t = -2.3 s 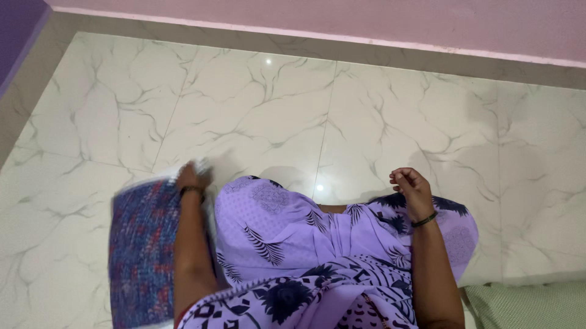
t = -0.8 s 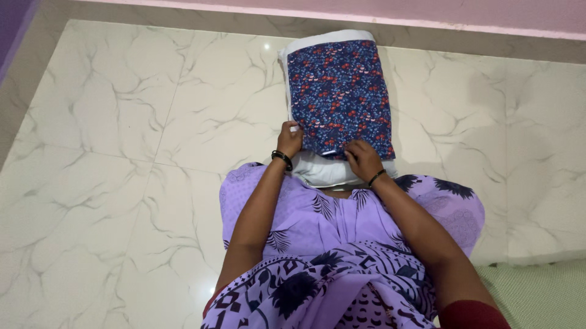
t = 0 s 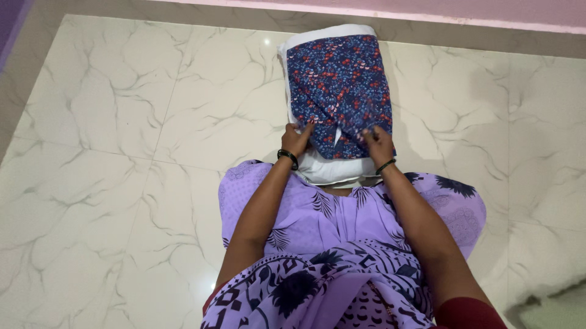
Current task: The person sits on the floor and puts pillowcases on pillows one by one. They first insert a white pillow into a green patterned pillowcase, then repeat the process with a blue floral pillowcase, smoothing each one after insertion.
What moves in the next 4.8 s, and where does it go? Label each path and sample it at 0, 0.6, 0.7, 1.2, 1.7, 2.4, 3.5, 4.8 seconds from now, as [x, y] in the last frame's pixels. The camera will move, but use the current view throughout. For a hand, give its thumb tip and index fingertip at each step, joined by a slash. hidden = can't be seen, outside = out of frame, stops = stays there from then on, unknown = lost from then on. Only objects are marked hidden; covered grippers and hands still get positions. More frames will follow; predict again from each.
blue floral pillowcase: [339, 95] [353, 129] [352, 114] [344, 58] [331, 87] [325, 77] [320, 84] [323, 89]
left hand: [313, 125]/[296, 127] [264, 119]/[272, 116] [251, 102]/[260, 102] [315, 160]/[314, 160] [315, 148]/[314, 134] [305, 108]/[303, 99] [249, 104]/[245, 98] [257, 106]/[250, 105]
right hand: [365, 130]/[368, 131] [493, 92]/[494, 95] [457, 66]/[464, 66] outside [389, 113]/[391, 108] [372, 111]/[368, 110] [366, 128]/[370, 127] [360, 140]/[360, 126]

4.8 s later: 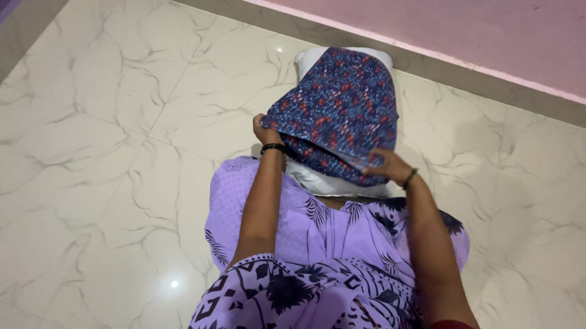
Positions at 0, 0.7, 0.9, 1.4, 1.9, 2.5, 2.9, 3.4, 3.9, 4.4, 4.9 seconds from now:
white pillow: [342, 122] [342, 122] [342, 122] [342, 122] [342, 122] [342, 122] [342, 122] [342, 122] [342, 123] [355, 126] [368, 123]
blue floral pillowcase: [341, 114] [337, 121] [342, 121] [338, 126] [360, 132] [361, 134] [328, 140] [362, 132] [346, 134] [357, 121] [369, 111]
left hand: [273, 115]/[266, 113] [271, 119]/[266, 119] [286, 118]/[280, 112] [278, 118]/[277, 118] [324, 158]/[323, 144] [322, 146]/[317, 130] [268, 117]/[266, 117] [305, 122]/[295, 122] [306, 147]/[295, 140] [315, 123]/[308, 122] [322, 116]/[315, 115]
right hand: [366, 170]/[368, 157] [359, 178]/[365, 169] [382, 158]/[385, 154] [363, 170]/[365, 162] [426, 143]/[424, 136] [434, 148]/[436, 142] [358, 181]/[359, 169] [436, 142]/[434, 144] [382, 154]/[383, 157] [404, 140]/[400, 142] [424, 125]/[423, 129]

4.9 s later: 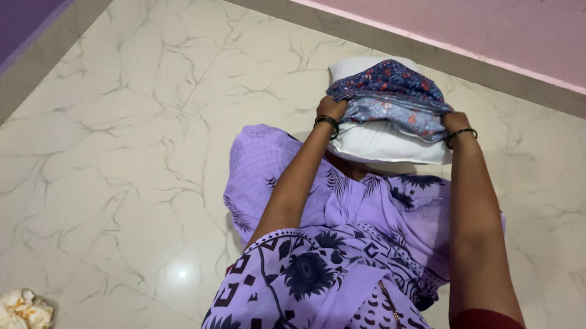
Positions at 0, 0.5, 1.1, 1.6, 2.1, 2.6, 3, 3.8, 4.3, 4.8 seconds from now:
white pillow: [387, 112] [395, 111] [391, 118] [390, 117] [357, 172] [356, 176] [356, 176] [356, 176] [356, 176] [359, 162]
blue floral pillowcase: [390, 99] [400, 97] [396, 105] [396, 102] [366, 175] [342, 189] [367, 191] [389, 39] [367, 82] [381, 66]
left hand: [345, 102]/[338, 102] [356, 102]/[346, 104] [350, 114]/[340, 112] [350, 109]/[340, 106] [313, 168]/[308, 151] [292, 139]/[292, 130] [308, 180]/[318, 158] [324, 84]/[321, 80] [322, 96]/[326, 96] [345, 78]/[343, 74]
right hand: [442, 114]/[441, 119] [451, 109]/[447, 111] [448, 113]/[445, 115] [448, 110]/[442, 114] [418, 199]/[420, 188] [380, 225]/[380, 205] [426, 203]/[424, 187] [437, 94]/[433, 99] [402, 105]/[401, 106] [408, 96]/[413, 98]

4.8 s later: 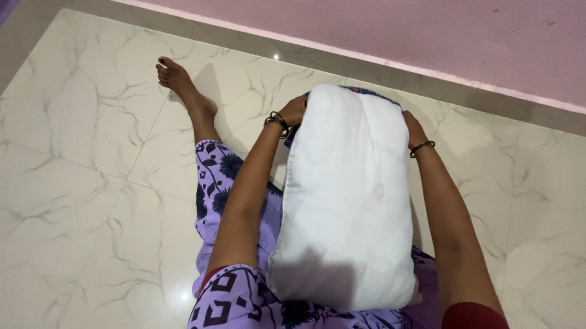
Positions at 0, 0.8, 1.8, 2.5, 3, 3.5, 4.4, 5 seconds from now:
white pillow: [348, 196] [336, 218] [338, 218] [336, 226] [335, 231] [337, 228] stops
blue floral pillowcase: [359, 91] [332, 132] [336, 143] [335, 145] [338, 169] [339, 162] [341, 160] [341, 172]
left hand: [320, 113]/[317, 106] [287, 146]/[285, 140] [293, 166]/[286, 144] [287, 170]/[290, 156] [292, 185]/[288, 179] [294, 192]/[291, 173] [281, 182]/[279, 171] [345, 213]/[345, 194]
right hand: [393, 121]/[399, 120] [379, 152]/[379, 144] [378, 169]/[380, 151] [382, 179]/[385, 159] [372, 191]/[384, 189] [369, 209]/[374, 184] [386, 194]/[387, 183] [370, 209]/[367, 201]

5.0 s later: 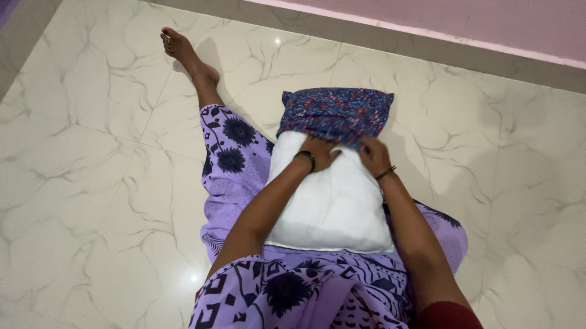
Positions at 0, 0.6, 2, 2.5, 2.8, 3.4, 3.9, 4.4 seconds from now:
blue floral pillowcase: [335, 115] [341, 119] [336, 114] [334, 111] [332, 114] [331, 120] [328, 119] [321, 118]
left hand: [340, 153]/[339, 137] [274, 134]/[279, 128] [306, 133]/[299, 124] [297, 143]/[294, 132] [304, 144]/[293, 132] [293, 149]/[294, 128] [283, 159]/[286, 152] [278, 151]/[282, 148]
right hand: [363, 148]/[360, 141] [366, 160]/[371, 151] [290, 176]/[291, 163] [311, 158]/[313, 137] [306, 162]/[313, 136] [298, 168]/[303, 152] [313, 149]/[317, 135] [363, 170]/[376, 151]

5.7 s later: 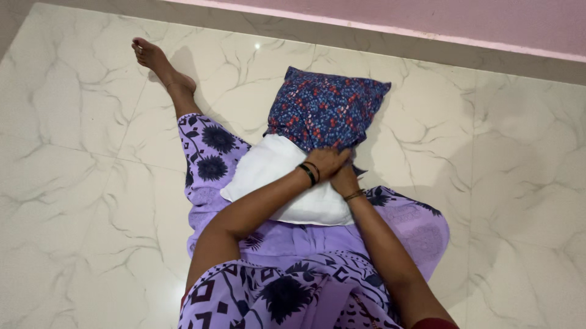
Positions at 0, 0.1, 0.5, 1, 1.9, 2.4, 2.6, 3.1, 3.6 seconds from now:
white pillow: [309, 153] [309, 149] [316, 151] [318, 147] [352, 140] [352, 130] [349, 126] [348, 118] [332, 120]
blue floral pillowcase: [326, 111] [326, 107] [329, 110] [328, 103] [341, 93] [342, 114] [336, 110] [339, 100] [321, 112]
left hand: [339, 161]/[343, 154] [328, 143]/[327, 140] [265, 138]/[259, 132] [283, 130]/[285, 128] [326, 130]/[321, 123] [361, 206]/[362, 202] [337, 189]/[340, 183] [315, 174]/[319, 164] [372, 209]/[368, 204]
right hand: [329, 167]/[332, 157] [336, 163]/[337, 160] [342, 167]/[347, 158] [357, 174]/[361, 151] [319, 220]/[317, 195] [339, 174]/[340, 157] [352, 166]/[352, 153] [331, 179]/[333, 153] [338, 181]/[343, 158]

